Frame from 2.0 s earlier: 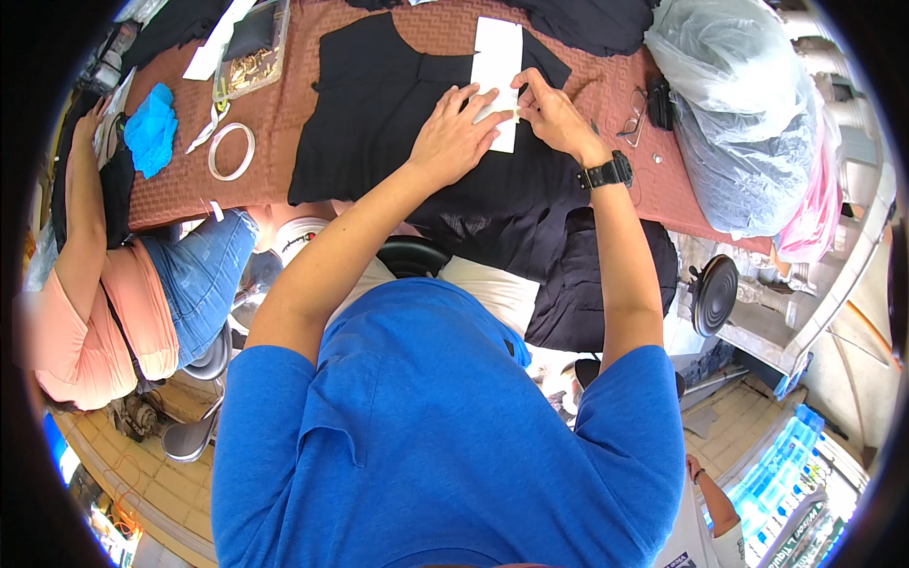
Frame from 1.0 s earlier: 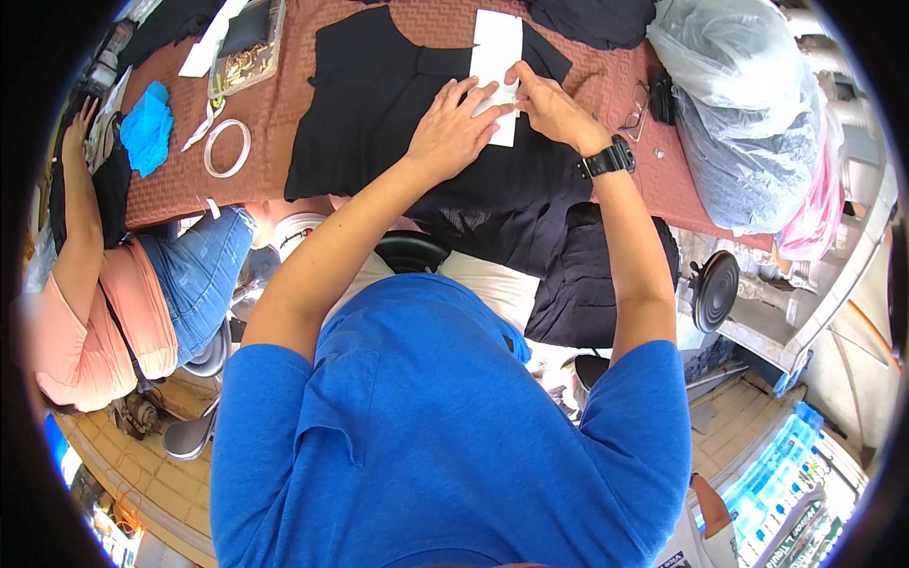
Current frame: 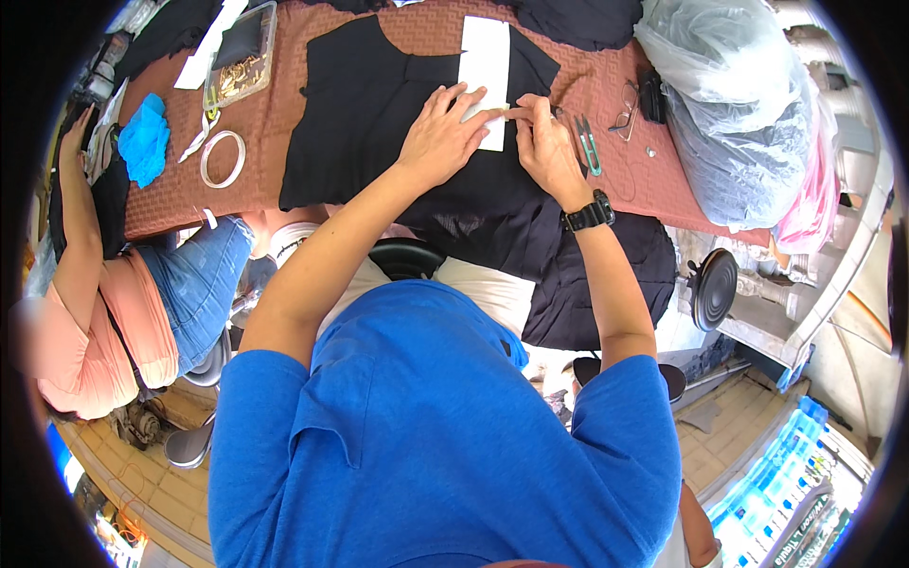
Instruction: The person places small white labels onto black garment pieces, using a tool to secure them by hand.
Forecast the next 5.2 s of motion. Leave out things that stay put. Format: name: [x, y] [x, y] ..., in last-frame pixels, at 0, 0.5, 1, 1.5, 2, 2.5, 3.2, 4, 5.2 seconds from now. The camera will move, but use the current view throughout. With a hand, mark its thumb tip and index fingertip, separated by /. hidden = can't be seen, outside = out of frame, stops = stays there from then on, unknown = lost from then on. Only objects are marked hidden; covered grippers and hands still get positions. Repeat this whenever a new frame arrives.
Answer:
white paper template strip: [483, 78] [483, 78] [484, 82] [478, 48] [616, 10] [624, 37] stops
left hand: [486, 130]/[495, 106] [484, 130]/[494, 105] [478, 88]/[450, 69] [463, 67]/[441, 50] outside [478, 102]/[498, 99] [469, 114]/[498, 109] [495, 137]/[504, 119] [499, 147]/[509, 116]
right hand: [524, 124]/[525, 104] [519, 127]/[519, 105] [512, 131]/[511, 109] [507, 132]/[508, 109] [481, 150]/[492, 134] [479, 151]/[491, 135] [524, 122]/[531, 110] [505, 106]/[513, 101] [606, 113]/[610, 112]

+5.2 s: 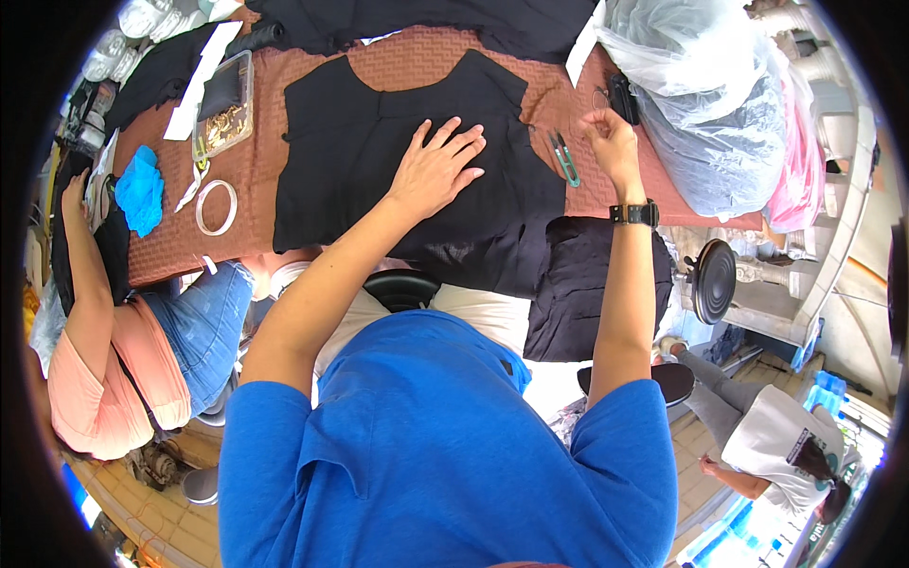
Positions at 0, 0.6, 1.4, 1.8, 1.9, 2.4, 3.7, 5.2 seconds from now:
black garment piece: [423, 175] [423, 175] [423, 175] [418, 167] [420, 165] [391, 87] [400, 184] [395, 183]
small white label with gold tag: hidden hidden [473, 137] [473, 137] [476, 134] outside [445, 163] [428, 117]
left hand: [477, 172]/[483, 140] [475, 174]/[482, 137] [337, 196]/[331, 171] [319, 124]/[298, 123] [325, 118]/[305, 119] unknown
right hand: [578, 123]/[582, 121] [571, 119]/[576, 104] [616, 136]/[617, 132] [553, 104]/[552, 100] [517, 108]/[521, 106] outside [621, 193]/[616, 185] [436, 142]/[425, 141]

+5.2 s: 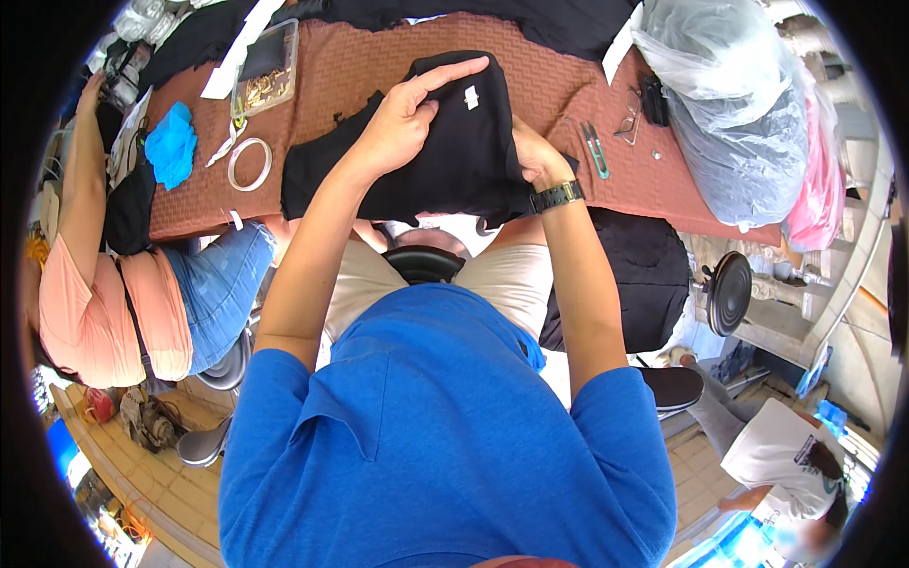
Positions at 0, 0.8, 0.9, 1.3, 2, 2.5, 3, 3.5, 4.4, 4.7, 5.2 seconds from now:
small white label with gold tag: [470, 97] [459, 122] [457, 121] [457, 124] [458, 128] stops
left hand: [440, 109]/[484, 67] [463, 128]/[471, 82] [463, 128]/[472, 82] unknown
right hand: [476, 121]/[464, 120] [482, 140]/[467, 121] [480, 142]/[465, 125] [482, 147]/[469, 131] [483, 152]/[471, 125] [485, 153]/[471, 126] [484, 152]/[470, 126] [485, 151]/[468, 127] [484, 157]/[468, 126] [479, 149]/[472, 125] [492, 129]/[495, 111]

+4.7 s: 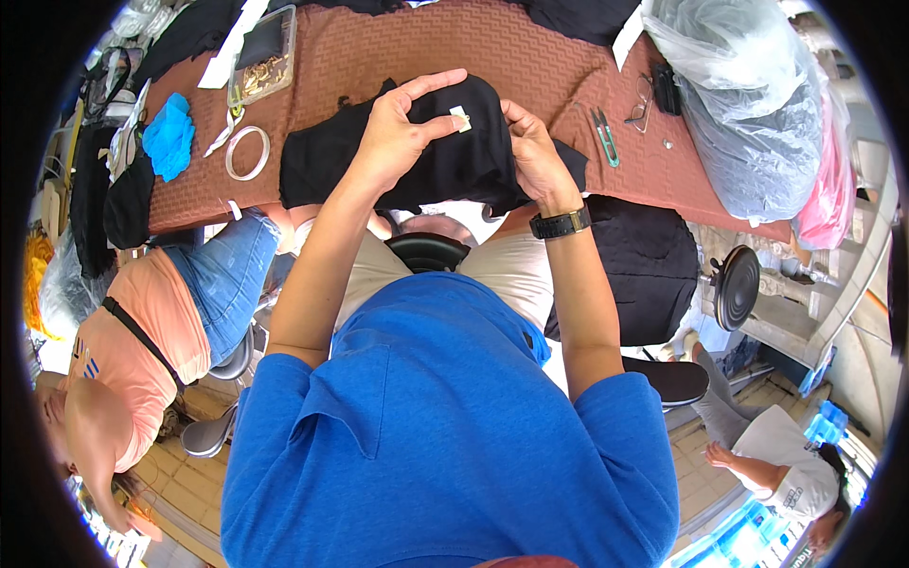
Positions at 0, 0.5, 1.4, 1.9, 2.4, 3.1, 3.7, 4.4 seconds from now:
sewing needle with thread: hidden hidden hidden hidden hidden [499, 137] [473, 125] [472, 124]
left hand: [464, 126]/[465, 78] [461, 124]/[459, 77] [446, 129]/[447, 86] [448, 127]/[445, 81] [454, 129]/[450, 78] [458, 130]/[456, 79] stops
right hand: [483, 135]/[476, 110] [497, 114]/[500, 96] [639, 170]/[650, 168] [628, 185]/[636, 175] [524, 128]/[528, 126] [511, 147]/[513, 139] [492, 134]/[486, 119] [492, 132]/[485, 119]

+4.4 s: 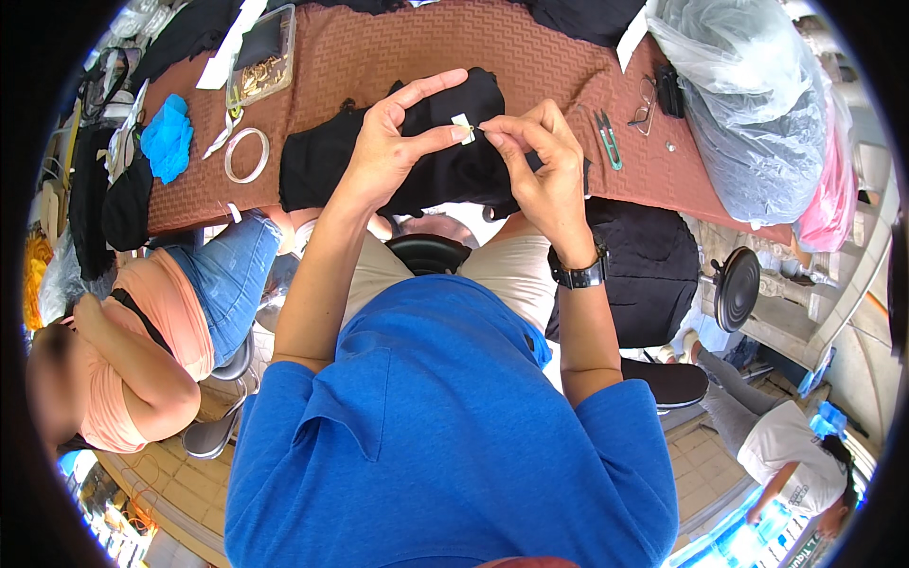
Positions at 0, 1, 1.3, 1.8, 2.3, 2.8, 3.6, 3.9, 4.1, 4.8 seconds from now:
right hand: [496, 136]/[488, 123] [497, 137]/[491, 126] [497, 140]/[492, 130] [494, 135]/[496, 118] [501, 123]/[502, 118] [616, 156]/[621, 147] [503, 136]/[493, 122] stops

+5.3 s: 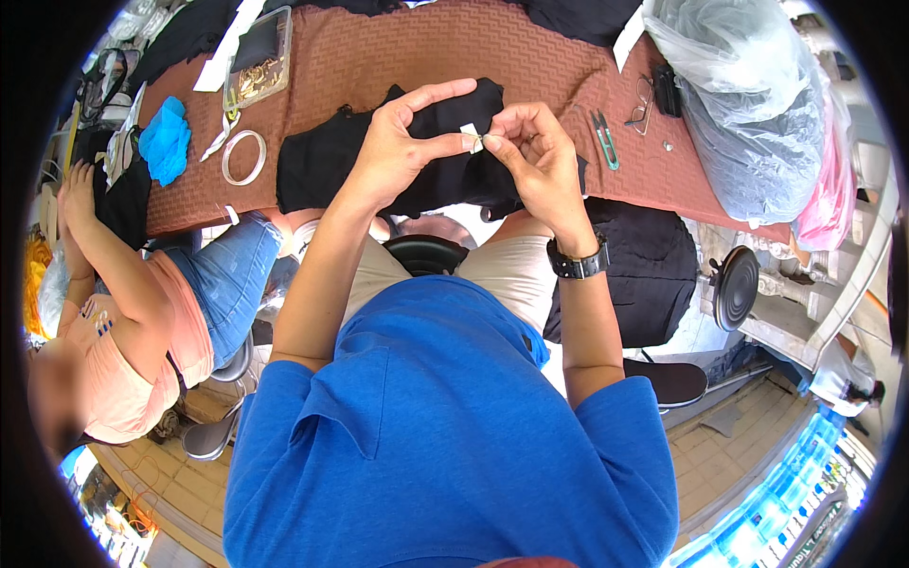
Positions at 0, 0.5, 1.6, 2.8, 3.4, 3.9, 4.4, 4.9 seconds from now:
small white label with gold tag: [472, 138] [468, 134] [462, 131] [467, 135] [475, 145] [471, 140] [446, 126] [460, 125]
left hand: [472, 144]/[471, 88] [472, 139]/[467, 87] [467, 139]/[460, 81] [471, 144]/[470, 87] [473, 151]/[477, 95] [474, 144]/[473, 91] [450, 131]/[445, 83] [463, 131]/[457, 74]
right hand: [490, 137]/[488, 128] [489, 129]/[487, 122] [495, 142]/[487, 129] [496, 141]/[489, 130] [493, 145]/[491, 129] [488, 141]/[484, 135] [613, 231]/[617, 225] [487, 138]/[487, 125]

